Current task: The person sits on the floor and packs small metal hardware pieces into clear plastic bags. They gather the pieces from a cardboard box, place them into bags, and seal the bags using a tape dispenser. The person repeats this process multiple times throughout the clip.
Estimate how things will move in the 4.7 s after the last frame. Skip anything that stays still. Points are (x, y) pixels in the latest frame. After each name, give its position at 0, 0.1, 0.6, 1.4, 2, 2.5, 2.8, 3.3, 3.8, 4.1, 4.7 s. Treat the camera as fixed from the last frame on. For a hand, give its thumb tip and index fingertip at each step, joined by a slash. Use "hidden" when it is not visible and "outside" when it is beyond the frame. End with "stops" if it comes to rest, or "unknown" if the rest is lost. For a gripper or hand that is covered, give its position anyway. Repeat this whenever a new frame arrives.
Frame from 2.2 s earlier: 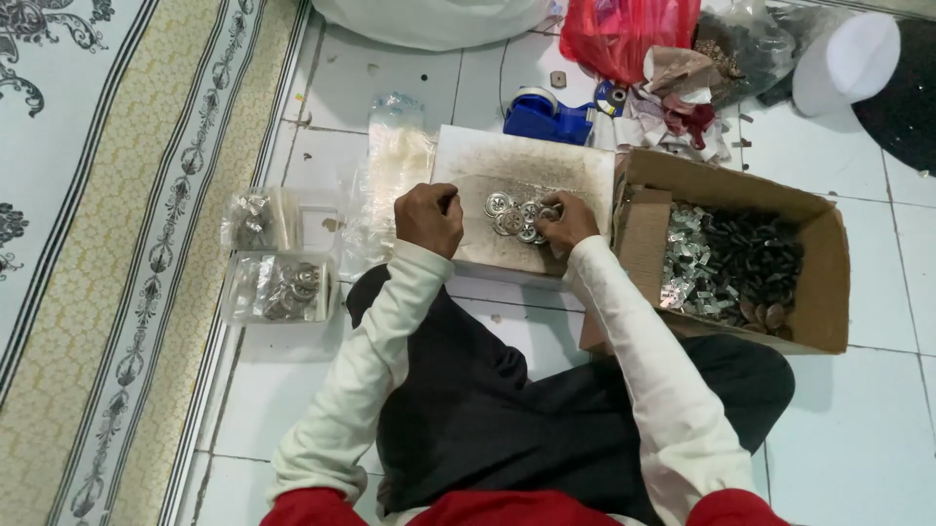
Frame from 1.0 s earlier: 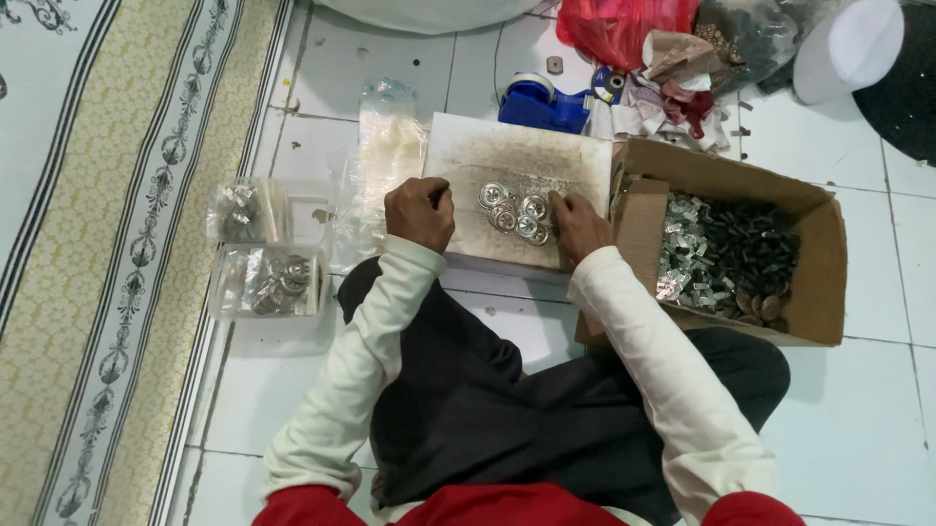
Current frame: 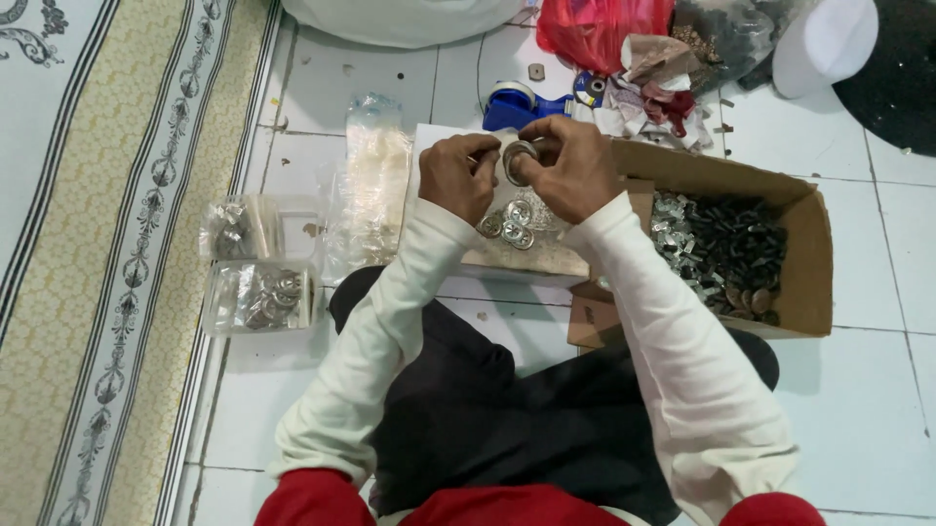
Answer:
clear plastic bag: (494, 175) (496, 170) (471, 189) (451, 199) (451, 200) (452, 200) (449, 200) (447, 202) (451, 202) stops
bunch of round metal discs: (519, 161) (514, 156) (473, 223) (458, 222) (447, 221) (447, 217) (448, 215) (444, 217) hidden hidden hidden
bunch of round metal discs: (518, 225) (518, 225) (518, 225) (515, 221) (523, 222) (520, 215) (518, 215) (517, 222) (529, 220) (527, 166) (487, 148)
left hand: (492, 156)/(500, 145) (492, 149)/(499, 139) (450, 150)/(453, 142) (434, 162)/(438, 154) (433, 169)/(438, 161) (431, 170)/(434, 162) (429, 171)/(432, 162) (427, 174)/(432, 164) (434, 175)/(439, 166) (444, 174)/(445, 164) (450, 176)/(448, 166)
right hand: (522, 155)/(523, 132) (514, 158)/(521, 124) (494, 156)/(481, 134) (509, 234)/(514, 183) (528, 232)/(530, 205) (518, 226)/(518, 200) (513, 230)/(522, 207) (516, 237)/(521, 214) (519, 231)/(517, 217) (530, 160)/(545, 150) (496, 135)/(509, 124)

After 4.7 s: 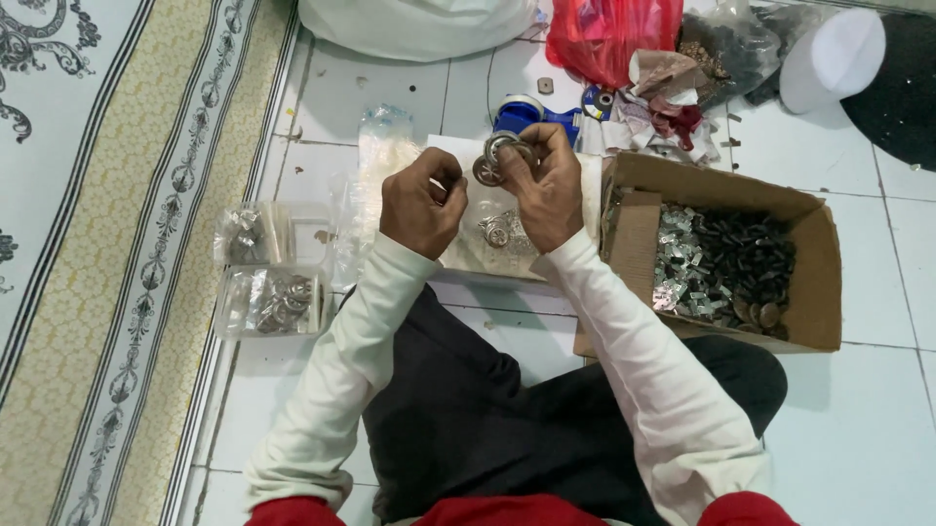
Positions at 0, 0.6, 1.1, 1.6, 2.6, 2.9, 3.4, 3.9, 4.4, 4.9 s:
bunch of round metal discs: (497, 235) (497, 235) (497, 235) (499, 231) (477, 191) hidden hidden hidden hidden hidden
bunch of round metal discs: (490, 224) (490, 224) (490, 224) (490, 224) (490, 224) (490, 224) (501, 216) (539, 178) (476, 198) hidden
left hand: (461, 184)/(459, 174) (466, 186)/(475, 170) (456, 187)/(465, 164) (456, 188)/(465, 166) (462, 192)/(470, 168) (449, 189)/(456, 161) (449, 205)/(457, 187) (456, 209)/(466, 178) (469, 212)/(475, 177) (451, 203)/(470, 177)
right hand: (507, 145)/(520, 135) (484, 178)/(501, 165) (520, 143)/(524, 136) (498, 243)/(501, 220) (480, 182)/(478, 163) (522, 178)/(516, 166) (503, 222)/(506, 216) (555, 178)/(548, 171) (492, 195)/(489, 182) (551, 156)/(541, 143)

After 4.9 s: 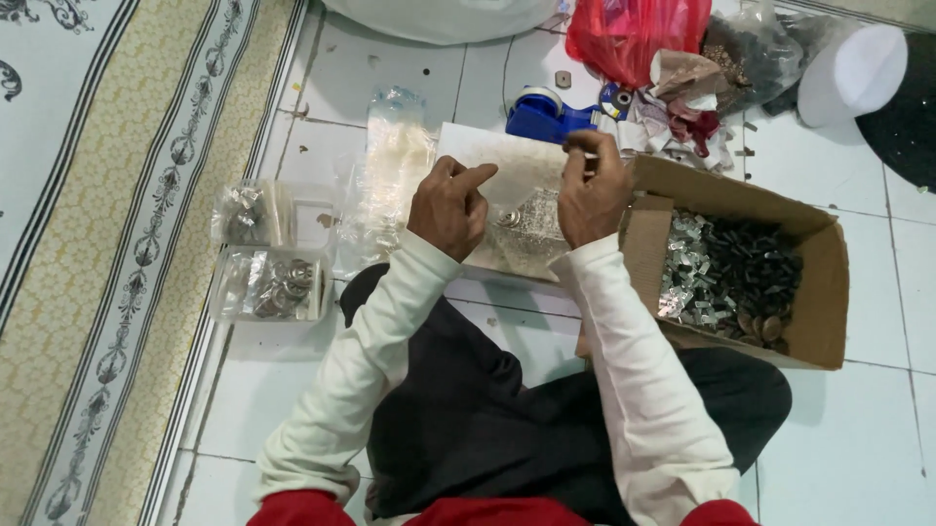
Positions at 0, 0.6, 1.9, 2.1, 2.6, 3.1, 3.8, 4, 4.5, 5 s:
clear plastic bag: (494, 209) (497, 209) (489, 197) (511, 215) (525, 209) (528, 209) (537, 223) (535, 220) (538, 193) (528, 194)
left hand: (471, 194)/(493, 169) (471, 199)/(486, 176) (465, 150)/(489, 117) (492, 204)/(511, 152) (524, 189)/(512, 181) (514, 188)/(509, 177) (525, 194)/(521, 179) (535, 224)/(517, 146) (523, 146)/(525, 136) (505, 236)/(504, 234)
right hand: (578, 151)/(569, 137) (507, 224)/(523, 215) (524, 165)/(522, 165) (535, 176)/(533, 176) (587, 173)/(582, 174) (571, 178)/(577, 163) (564, 205)/(562, 199) (577, 200)/(566, 195) (575, 146)/(571, 143) (554, 229)/(543, 219)

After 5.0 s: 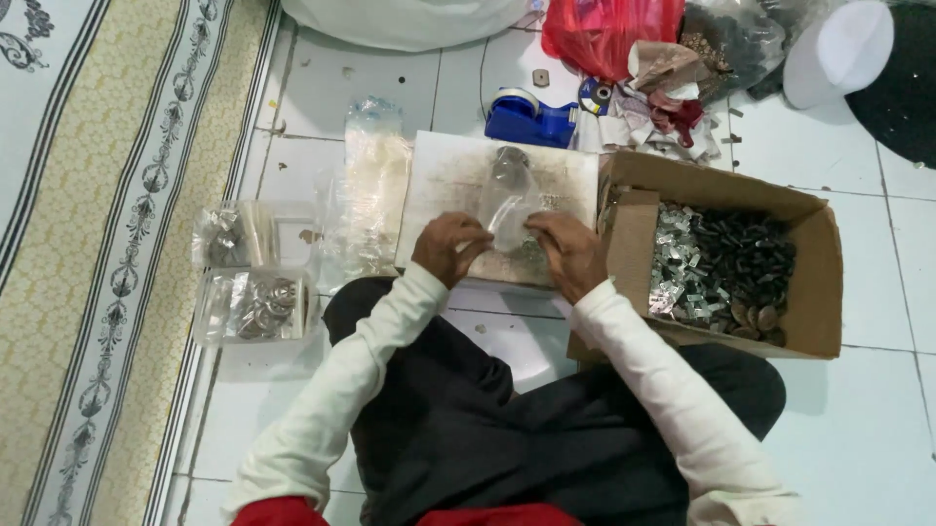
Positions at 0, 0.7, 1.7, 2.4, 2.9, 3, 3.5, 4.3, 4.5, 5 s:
clear plastic bag: (509, 197) (495, 244) (496, 238) (497, 223) stops
left hand: (490, 241)/(489, 238) (494, 208)/(495, 174) (460, 282)/(469, 268) (471, 254)/(456, 261) (468, 258)/(460, 250) (466, 258)/(468, 248) (477, 270)/(472, 266) (461, 265)/(466, 259) (461, 261)/(468, 251) (468, 266)/(473, 262)
right hand: (537, 232)/(525, 223) (528, 220)/(528, 184) (516, 288)/(506, 270) (514, 264)/(532, 226) (512, 263)/(513, 243) (513, 260)/(510, 255) (501, 283)/(508, 262) (516, 264)/(506, 254) (514, 259)/(509, 252) (513, 268)/(508, 260)

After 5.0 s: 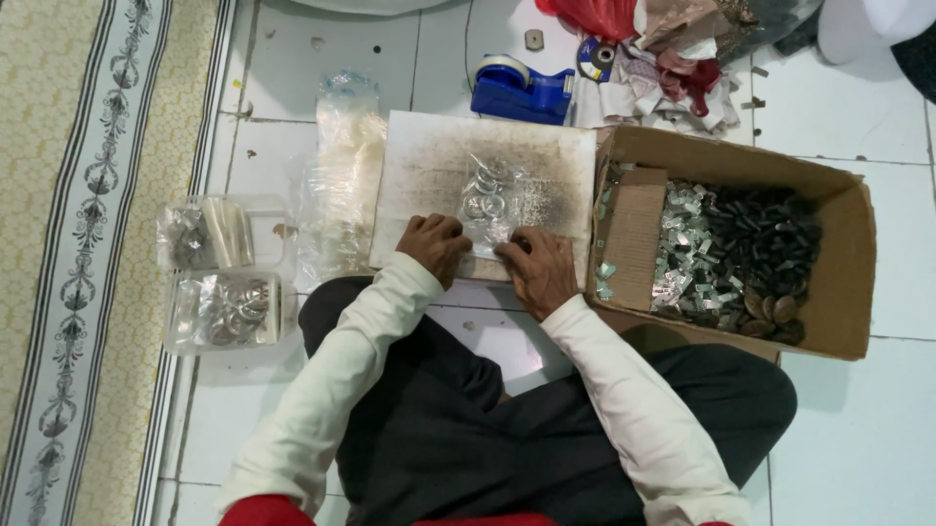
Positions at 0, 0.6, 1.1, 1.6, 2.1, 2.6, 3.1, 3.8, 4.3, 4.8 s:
left hand: (460, 253)/(465, 248) (464, 249)/(462, 246) (456, 240)/(459, 230) (475, 258)/(480, 250) (465, 244)/(473, 235) (468, 241)/(467, 232) (487, 268)/(500, 242) (490, 277)/(505, 237) stops
right hand: (506, 258)/(501, 250) (500, 252)/(505, 248) (509, 251)/(509, 244) (511, 253)/(511, 242) (508, 253)/(507, 248) (506, 248)/(513, 240) (522, 236)/(521, 226) (568, 74)/(562, 73) (555, 64)/(567, 74) (570, 79)/(582, 64)

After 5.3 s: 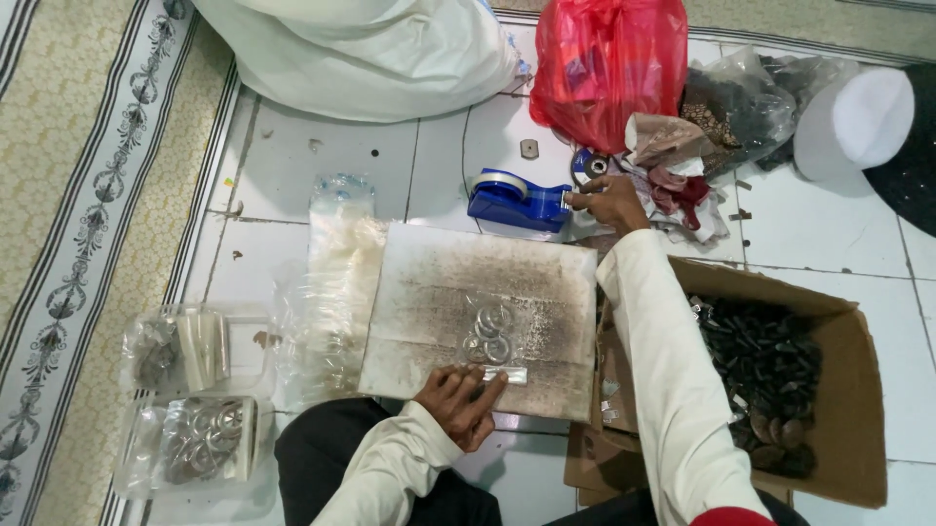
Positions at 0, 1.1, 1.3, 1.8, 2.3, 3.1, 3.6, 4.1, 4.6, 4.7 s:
strip of clear tape: (566, 199) (526, 325) (506, 351) (493, 354) (496, 350) (498, 344) (498, 361) hidden hidden hidden
left hand: (482, 411)/(502, 371) (494, 401)/(509, 372) (495, 400)/(508, 371) (503, 405)/(507, 377) (504, 405)/(508, 378) (504, 403)/(505, 381) (503, 401)/(506, 373) (493, 392)/(495, 362) (474, 355)/(449, 332) (480, 362)/(464, 347)
right hand: (567, 201)/(580, 195) (535, 327)/(527, 316) (516, 363)/(500, 346) (507, 367)/(498, 343) (507, 372)/(504, 338) (512, 364)/(504, 317) (514, 329)/(515, 309) (533, 391)/(546, 371) (531, 389)/(557, 360) (533, 389)/(562, 361)

